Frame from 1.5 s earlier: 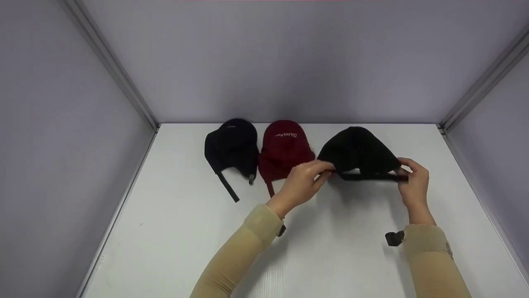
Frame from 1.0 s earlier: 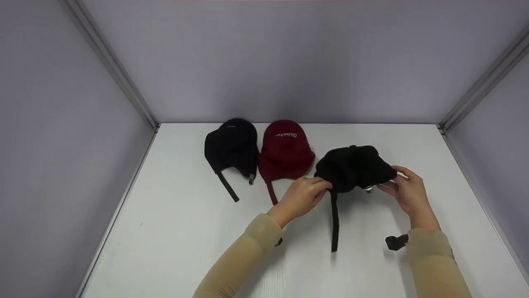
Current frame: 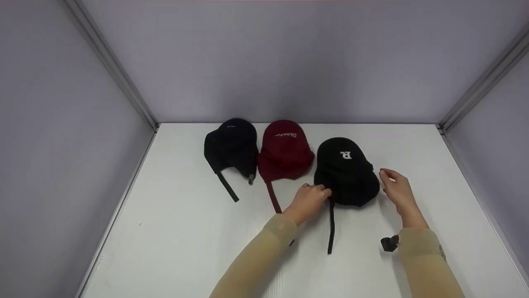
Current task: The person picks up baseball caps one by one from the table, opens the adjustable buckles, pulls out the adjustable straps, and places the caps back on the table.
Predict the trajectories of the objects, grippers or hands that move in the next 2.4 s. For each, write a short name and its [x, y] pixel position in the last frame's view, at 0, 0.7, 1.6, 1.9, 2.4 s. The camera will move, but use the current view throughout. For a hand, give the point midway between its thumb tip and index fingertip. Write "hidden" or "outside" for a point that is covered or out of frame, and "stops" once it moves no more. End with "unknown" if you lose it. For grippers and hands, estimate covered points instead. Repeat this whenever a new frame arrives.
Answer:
black baseball cap with white R logo: [346, 172] [344, 174] [341, 156] [341, 152] [340, 149]
left hand: [324, 195] [328, 218] [333, 199] [334, 195] [333, 193]
right hand: [381, 170] [357, 184] [355, 161] [355, 158] [355, 154]

